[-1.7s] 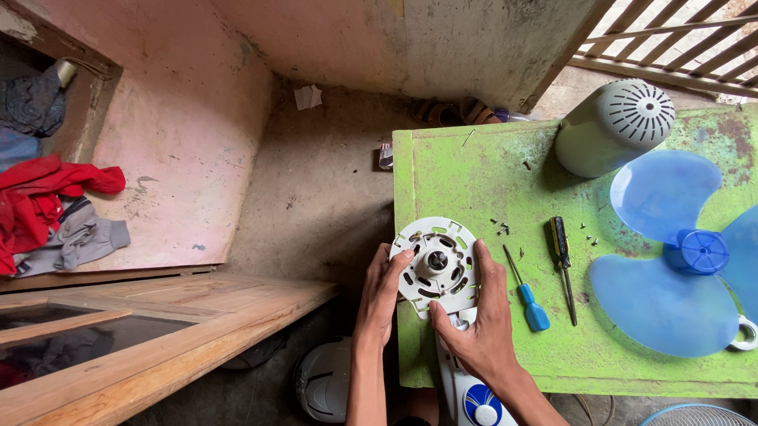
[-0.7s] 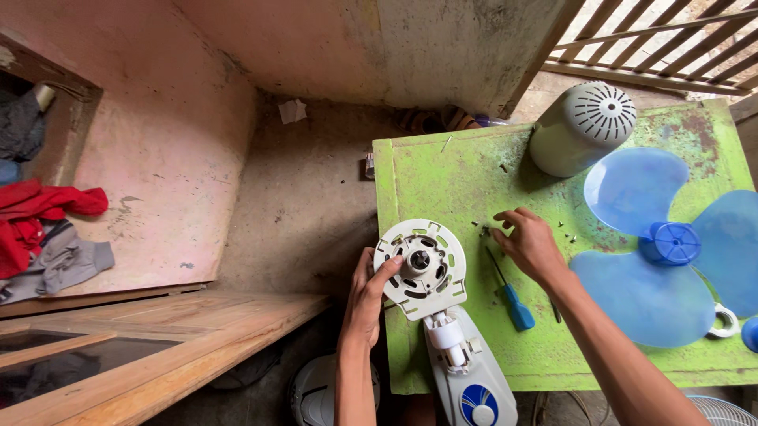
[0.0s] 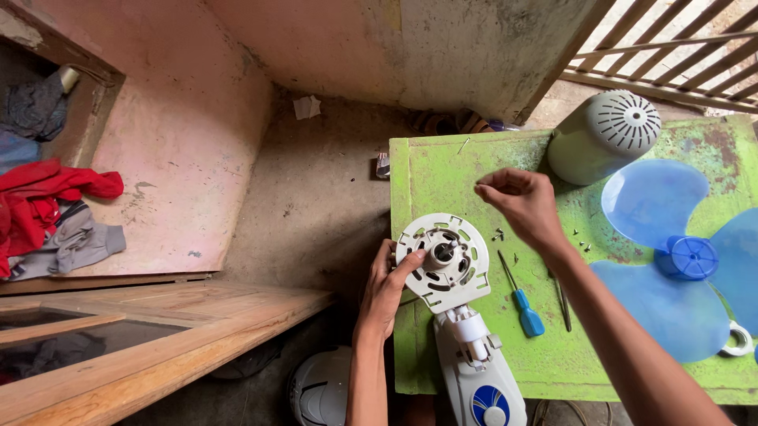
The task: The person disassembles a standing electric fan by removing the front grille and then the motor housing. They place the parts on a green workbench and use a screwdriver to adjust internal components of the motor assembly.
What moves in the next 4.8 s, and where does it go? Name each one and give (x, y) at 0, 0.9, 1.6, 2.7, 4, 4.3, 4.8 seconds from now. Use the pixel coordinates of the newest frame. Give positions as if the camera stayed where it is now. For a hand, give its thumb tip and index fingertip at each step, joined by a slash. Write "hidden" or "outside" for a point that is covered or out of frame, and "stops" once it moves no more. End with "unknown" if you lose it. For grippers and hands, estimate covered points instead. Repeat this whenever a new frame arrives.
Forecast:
white fan motor assembly: (455, 297) (455, 298) (450, 303) (450, 307) (452, 312) (452, 313) (458, 308)
small metal screw: (477, 183) (426, 239) (422, 248) (424, 240) hidden hidden hidden
left hand: (419, 254)/(415, 255) (421, 257)/(417, 250) (416, 263)/(410, 263) (416, 267)/(411, 262) (419, 272)/(410, 273) (421, 269)/(411, 266) (423, 257)/(409, 242)
right hand: (479, 192)/(478, 188) (429, 241)/(433, 228) (425, 248)/(438, 236) (438, 239)/(433, 230) (454, 231)/(449, 218) (451, 248)/(445, 243) (458, 233)/(463, 198)

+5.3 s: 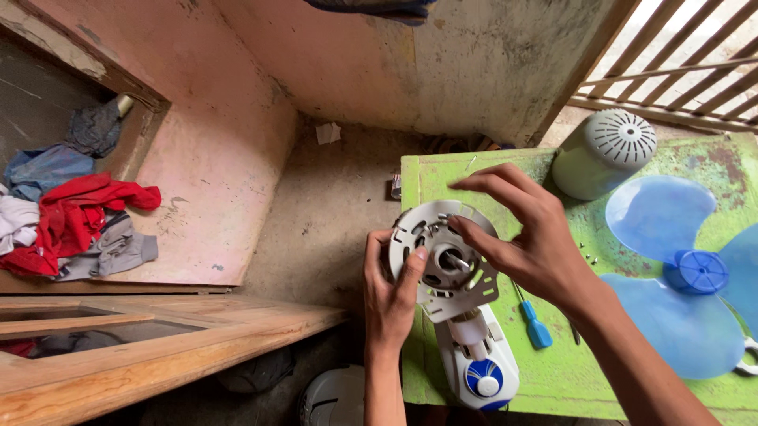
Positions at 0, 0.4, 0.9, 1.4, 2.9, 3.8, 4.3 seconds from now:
white fan motor assembly: (457, 299) (466, 310) (465, 320) (459, 320) (461, 334) (460, 324) (459, 325)
left hand: (421, 250)/(407, 243) (433, 265)/(416, 250) (432, 278)/(415, 258) (415, 273)/(403, 256) (421, 282)/(415, 276) (424, 270)/(418, 266) (421, 273)/(416, 267)
right hand: (460, 227)/(454, 192) (443, 252)/(435, 217) (460, 274)/(448, 256) (496, 239)/(489, 224) (468, 264)/(463, 254) (471, 253)/(468, 244) (471, 255)/(464, 244)

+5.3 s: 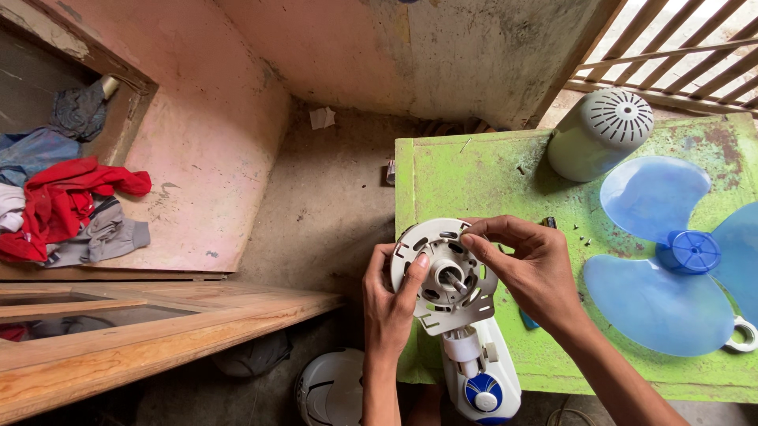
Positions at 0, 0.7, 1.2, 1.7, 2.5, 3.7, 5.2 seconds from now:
black and yellow screwdriver: (550, 224) (550, 224) (550, 224) (550, 224) (550, 224) (550, 224) (636, 215)
right hand: (470, 242)/(465, 231) (470, 242)/(466, 230) (470, 241)/(466, 230) (471, 253)/(466, 248) (469, 271)/(462, 268) (459, 268)/(467, 243) (622, 216)/(651, 194)

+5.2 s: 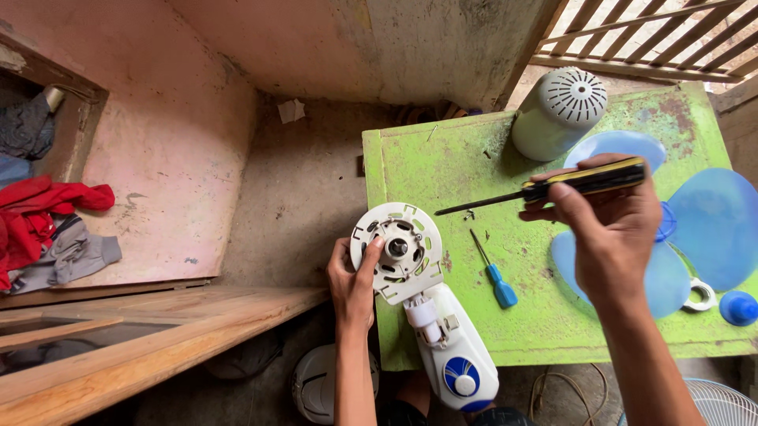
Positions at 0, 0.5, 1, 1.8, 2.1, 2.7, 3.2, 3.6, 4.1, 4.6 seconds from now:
black and yellow screwdriver: (545, 189) (531, 242) (587, 225) hidden hidden hidden hidden hidden hidden hidden
small metal screw: (470, 214) (470, 214) (470, 214) (470, 214) (472, 210) (478, 185) (375, 229) (369, 240) (374, 235) (375, 235)
left hand: (376, 239)/(372, 242) (388, 244)/(379, 242) (384, 241)/(377, 243) (385, 239)/(378, 240) (386, 237)/(378, 240) (388, 242)/(380, 242) stops
right hand: (561, 187)/(585, 164) (529, 235)/(558, 207) (588, 218)/(609, 201) (479, 216)/(480, 201) (472, 215)/(476, 209) (471, 186)/(472, 184) (408, 233)/(407, 196) (402, 239)/(407, 199) (401, 232)/(398, 198) (397, 234)/(390, 208)

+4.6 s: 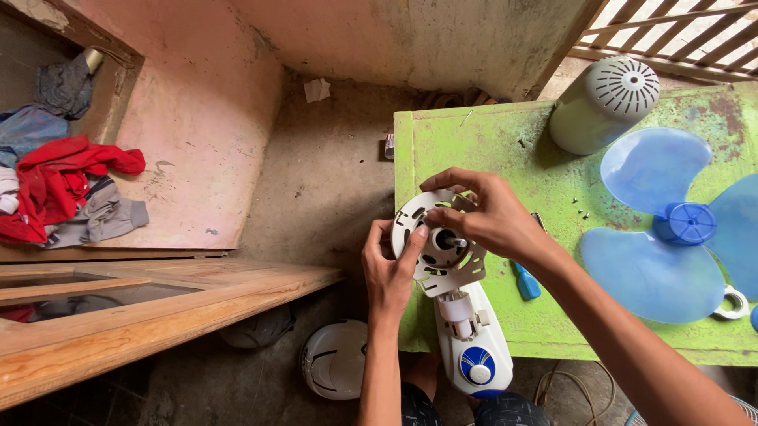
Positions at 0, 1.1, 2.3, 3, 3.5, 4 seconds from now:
white fan motor assembly: (452, 278) (450, 280) (471, 253) (427, 290) (424, 284) (421, 279)
left hand: (421, 228)/(410, 229) (415, 228)/(404, 229) (415, 160)/(379, 139) (359, 166)/(314, 135) (346, 150)/(302, 116) (335, 144)/(288, 106)
right hand: (432, 218)/(425, 192) (607, 204)/(624, 212) unknown

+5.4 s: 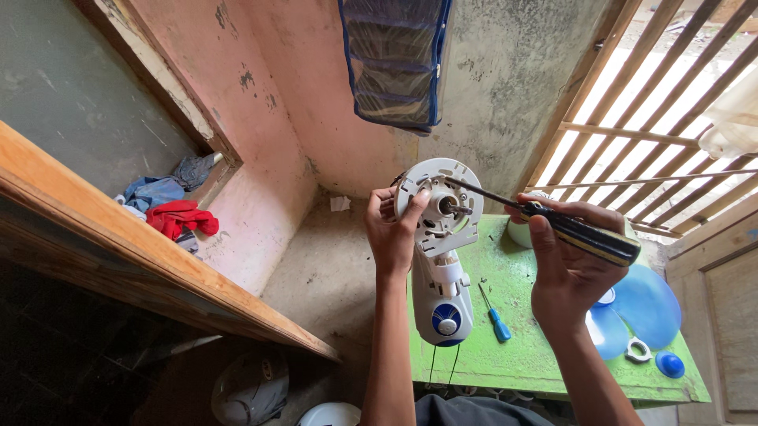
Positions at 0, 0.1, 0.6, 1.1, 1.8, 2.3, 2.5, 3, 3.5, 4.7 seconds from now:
white fan motor assembly: (443, 244) (445, 244) (442, 249) (440, 259) (447, 276) (450, 270) (453, 272) (453, 274) (459, 275) (473, 276)
black and yellow screwdriver: (541, 215) (540, 216) (537, 213) (536, 215) (543, 236) (537, 232) (542, 236) (539, 230) (549, 226) (561, 239)
left hand: (425, 192)/(409, 191) (425, 193)/(410, 191) (429, 196)/(412, 195) (438, 212)/(415, 207) (443, 230)/(418, 226) (447, 231)/(418, 226) (449, 231)/(419, 226) (451, 236)/(422, 231) (457, 236)/(428, 231) (474, 235)/(444, 229)
right hand: (535, 218)/(556, 210) (535, 221)/(558, 207) (535, 213)/(553, 200) (552, 199)/(561, 202) (573, 230)/(568, 231) (580, 221)/(576, 236) (570, 249)/(574, 232) (572, 239)/(571, 241) (577, 236)/(576, 234) (575, 240)/(591, 253)

